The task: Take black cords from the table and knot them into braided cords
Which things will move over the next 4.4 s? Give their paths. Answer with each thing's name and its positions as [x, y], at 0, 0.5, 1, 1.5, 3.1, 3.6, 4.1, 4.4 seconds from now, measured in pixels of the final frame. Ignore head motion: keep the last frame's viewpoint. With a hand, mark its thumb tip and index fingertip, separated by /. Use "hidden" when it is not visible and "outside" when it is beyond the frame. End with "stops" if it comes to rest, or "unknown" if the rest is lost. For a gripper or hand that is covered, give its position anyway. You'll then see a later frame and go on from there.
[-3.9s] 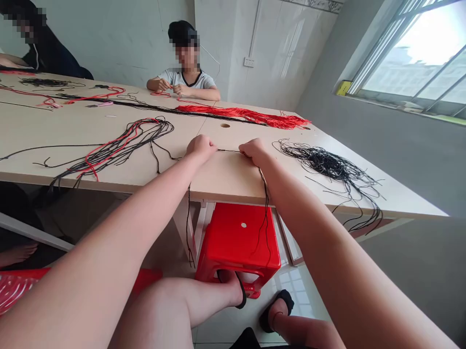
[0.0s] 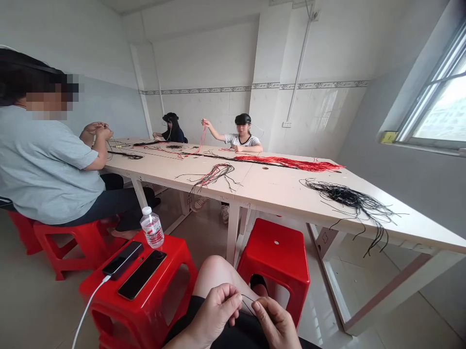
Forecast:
thin black cord: [247, 302] [234, 284] [167, 236] [226, 278] [238, 197] [217, 286] [261, 281] [278, 274]
left hand: [245, 292]/[239, 304] [197, 256]/[194, 263] unknown
right hand: [254, 303]/[252, 315] [274, 306]/[273, 318] [246, 285]/[244, 296] [296, 309]/[292, 316] [241, 195]/[241, 200] [213, 289]/[212, 286] [275, 279]/[275, 278] [282, 276]/[278, 274]

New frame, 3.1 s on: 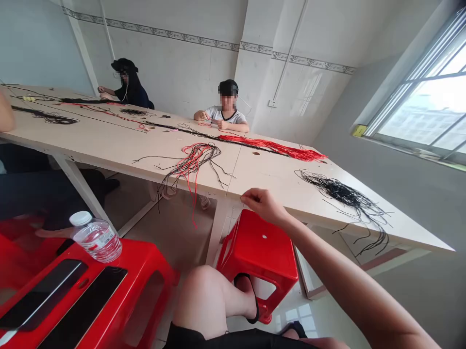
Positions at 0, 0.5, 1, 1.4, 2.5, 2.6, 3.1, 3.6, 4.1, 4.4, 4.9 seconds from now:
thin black cord: [237, 202] [207, 336] outside [310, 335] outside outside outside outside outside outside outside
right hand: [241, 200]/[240, 206] outside/[200, 336] [309, 346]/[304, 338] [322, 343]/[307, 330] outside/[343, 348] outside/[349, 341] outside outside outside outside outside

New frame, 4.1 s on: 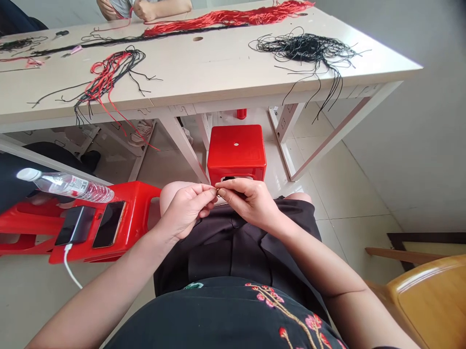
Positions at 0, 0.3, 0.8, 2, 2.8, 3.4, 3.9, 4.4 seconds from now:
thin black cord: [218, 191] [218, 190] [214, 192] [219, 204] [209, 193] [212, 200] [221, 216] [217, 209]
left hand: [222, 192]/[219, 195] [211, 183]/[208, 187] [211, 185]/[211, 192] [225, 204]/[221, 203] [223, 200]/[219, 196] [212, 203]/[211, 205] [220, 223]/[215, 230] [216, 211]/[215, 212]
right hand: [221, 192]/[213, 192] [227, 201]/[220, 198] [212, 211]/[205, 209] [215, 197]/[218, 199] [210, 191]/[214, 196] [211, 218]/[215, 201] [216, 199]/[215, 201] [217, 198]/[220, 201]

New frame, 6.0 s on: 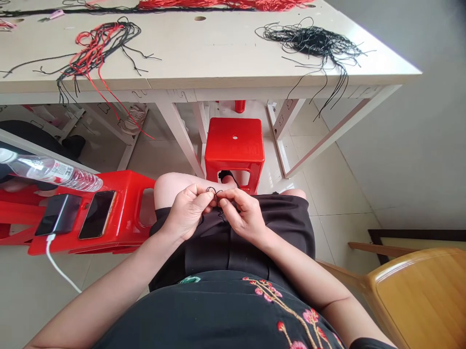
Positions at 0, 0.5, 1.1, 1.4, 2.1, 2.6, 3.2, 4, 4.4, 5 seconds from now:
left hand: [217, 192]/[208, 198] [218, 193]/[210, 198] [217, 198]/[211, 201] [219, 198]/[211, 203] [216, 201]/[214, 201] [216, 193]/[212, 198] [215, 192]/[212, 195] [222, 209]/[217, 213] [216, 197]/[213, 202] [209, 196]/[203, 197]
right hand: [221, 202]/[216, 199] [220, 196]/[222, 191] [225, 196]/[218, 194] [232, 197]/[225, 198] [219, 194]/[220, 196] [220, 194]/[221, 197] [227, 194]/[221, 190] [216, 190]/[215, 190] [218, 190]/[214, 192] [210, 197]/[219, 193]

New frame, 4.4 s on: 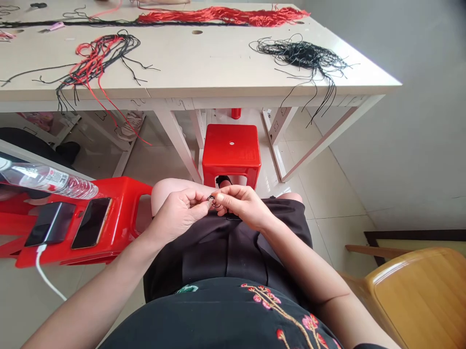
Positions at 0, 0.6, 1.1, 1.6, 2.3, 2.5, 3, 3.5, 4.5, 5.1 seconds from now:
thin black cord: [213, 200] [208, 201] [210, 201] [213, 202] [214, 199] [214, 198] [214, 198] [218, 201] [220, 200] [224, 202]
left hand: [215, 203]/[212, 208] [208, 202]/[202, 204] [210, 202]/[203, 204] [212, 203]/[206, 205] [217, 201]/[210, 205] [217, 200]/[211, 204] [215, 200]/[211, 203] [217, 205]/[215, 209] [211, 198]/[211, 198] [211, 198]/[213, 199]
right hand: [217, 197]/[213, 198] [209, 203]/[218, 200] [214, 201]/[219, 201] [217, 201]/[222, 201] [217, 206]/[213, 202] [219, 204]/[214, 202] [218, 204]/[217, 201] [224, 203]/[221, 209] [229, 208]/[233, 209] [238, 208]/[243, 204]

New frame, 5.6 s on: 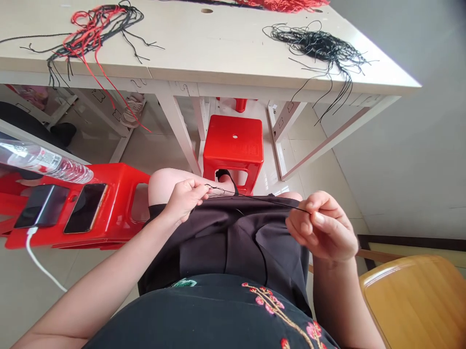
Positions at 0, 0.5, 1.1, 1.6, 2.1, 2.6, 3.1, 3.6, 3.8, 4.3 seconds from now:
thin black cord: [232, 194] [224, 190] [229, 195] [232, 199] [227, 198] [226, 194] [221, 198] [227, 207] [224, 212] [218, 223]
left hand: [210, 187]/[206, 191] [222, 188]/[220, 190] [235, 198]/[229, 200] [233, 204]/[227, 204] [233, 203]/[230, 203] [229, 197]/[228, 197] [214, 209]/[211, 214] [214, 236]/[214, 235] [211, 228]/[210, 229] [210, 228]/[210, 231]
right hand: [318, 215]/[318, 213] [237, 242]/[222, 230] [236, 167]/[232, 165] [243, 177]/[238, 174] [229, 199]/[218, 199] [234, 197]/[228, 190] [233, 200]/[228, 205] [247, 191]/[238, 198] [245, 206]/[242, 217] [222, 233]/[203, 226]

